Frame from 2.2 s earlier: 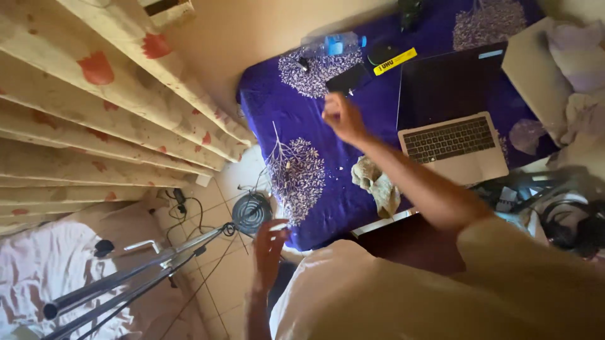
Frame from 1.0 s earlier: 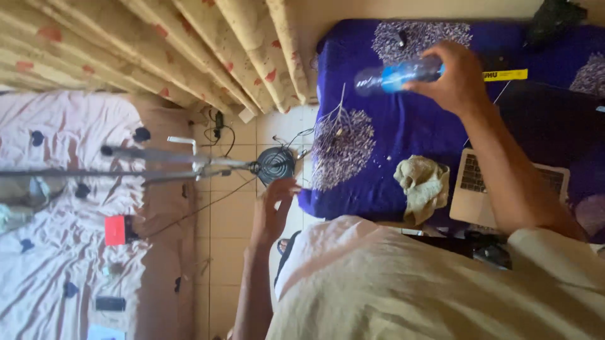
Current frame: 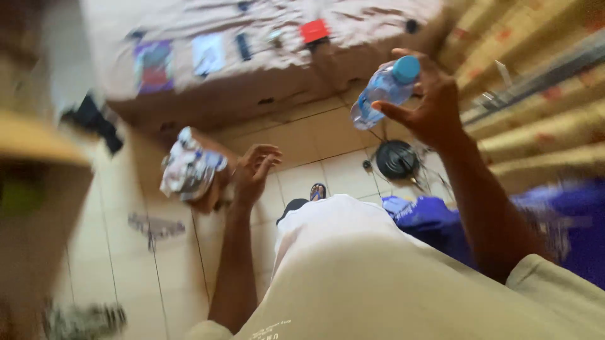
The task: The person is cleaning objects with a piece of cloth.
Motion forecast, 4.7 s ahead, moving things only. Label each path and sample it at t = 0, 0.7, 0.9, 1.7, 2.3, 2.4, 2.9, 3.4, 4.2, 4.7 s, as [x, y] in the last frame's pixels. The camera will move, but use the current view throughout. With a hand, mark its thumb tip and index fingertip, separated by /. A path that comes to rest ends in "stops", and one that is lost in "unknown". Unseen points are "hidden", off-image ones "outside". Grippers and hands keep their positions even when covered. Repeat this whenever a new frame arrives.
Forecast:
clear water bottle with light blue cap: [383, 93] [173, 122] [163, 121] [173, 117] [194, 134] [194, 134] [207, 157] stops
left hand: [274, 158]/[277, 152] [188, 199]/[194, 194] [167, 195]/[173, 191] [132, 231]/[136, 226] [164, 229]/[174, 225] [164, 227]/[173, 224] [140, 219]/[147, 215] [61, 172]/[68, 168] [207, 206]/[215, 191] [352, 311]/[364, 302]
right hand: [371, 108]/[392, 56] [141, 147]/[123, 112] [118, 139]/[105, 105] [143, 126]/[128, 109] [158, 138]/[147, 127] [159, 137]/[146, 127] [170, 128]/[154, 113] [141, 102]/[136, 95] [278, 217]/[282, 209] outside

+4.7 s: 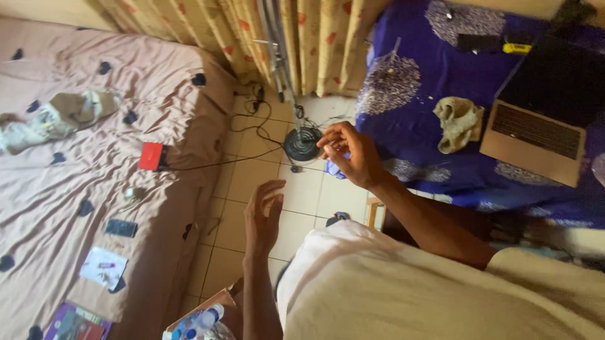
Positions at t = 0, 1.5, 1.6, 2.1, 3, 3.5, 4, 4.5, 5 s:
broken black phone case: [478, 42] [478, 42] [478, 42] [478, 42] [426, 28] [256, 113] [155, 296] outside outside
left hand: [281, 194]/[280, 181] [387, 60]/[390, 60] [386, 58]/[389, 59] [386, 70]/[390, 70] [373, 75]/[373, 77] [236, 145]/[249, 124] outside/[141, 285] outside outside
right hand: [327, 147]/[326, 133] [463, 62]/[461, 63] [467, 60]/[463, 62] [476, 54]/[467, 63] [430, 44]/[433, 57] [281, 120]/[292, 125] [192, 275]/[207, 267] [142, 273]/[157, 269] [41, 316]/[55, 311]

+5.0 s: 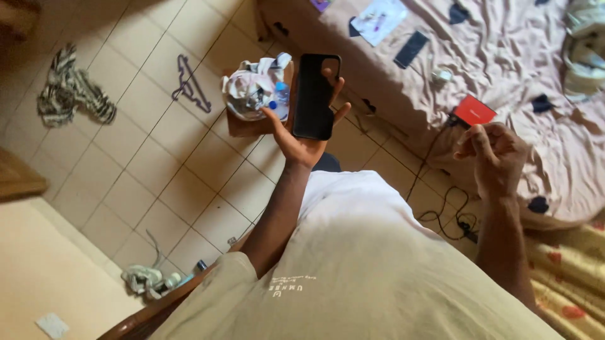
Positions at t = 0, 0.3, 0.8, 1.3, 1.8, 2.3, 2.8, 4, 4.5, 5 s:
broken black phone case: [316, 96] [208, 86] [128, 178] [196, 259] outside outside outside outside outside outside
left hand: [254, 107]/[298, 67] [168, 116]/[194, 74] [115, 232]/[101, 184] [220, 310]/[180, 278] outside outside outside outside outside outside
right hand: [476, 126]/[469, 133] [403, 74]/[402, 83] [277, 60]/[274, 61] [205, 102]/[211, 105] [215, 201]/[220, 199] [235, 305]/[236, 303] outside outside outside outside

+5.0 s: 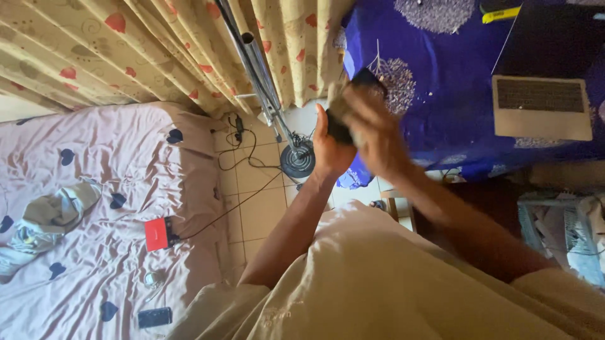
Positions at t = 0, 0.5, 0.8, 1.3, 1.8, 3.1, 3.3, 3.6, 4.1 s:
broken black phone case: [353, 104] [396, 120] [415, 143] [427, 122] [419, 129] [361, 114] [371, 117] [374, 118] [385, 120]
crumpled beige cloth: [352, 109] [415, 140] [430, 133] [439, 144] [432, 139] [376, 145] [394, 138] [411, 140] [415, 135]
left hand: [317, 106]/[349, 90] [358, 115]/[395, 94] [393, 125]/[420, 100] [412, 134]/[415, 111] [389, 127]/[408, 105] [353, 142]/[328, 101] [370, 153]/[363, 98] [381, 136]/[376, 108] [359, 132]/[382, 115]
right hand: [363, 125]/[345, 105] [419, 115]/[412, 98] [426, 147]/[425, 123] [424, 154]/[425, 136] [433, 136]/[424, 116] [389, 103]/[386, 103] [399, 104]/[394, 106] [422, 112]/[410, 95] [408, 161]/[393, 137]

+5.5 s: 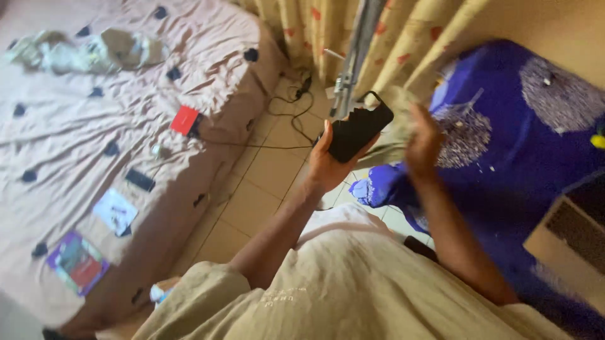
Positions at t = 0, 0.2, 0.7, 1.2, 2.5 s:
broken black phone case: [358, 127] [323, 130] [239, 182] [195, 223] outside
crumpled beige cloth: [393, 127] [418, 147] [370, 178] [315, 189] [153, 248]
left hand: [322, 120]/[352, 114] [290, 134]/[314, 122] [241, 190]/[231, 178] [198, 232]/[193, 222] outside
right hand: [413, 123]/[412, 102] [440, 133]/[438, 122] [374, 154]/[368, 152] [312, 173]/[309, 173] [131, 242]/[129, 244]

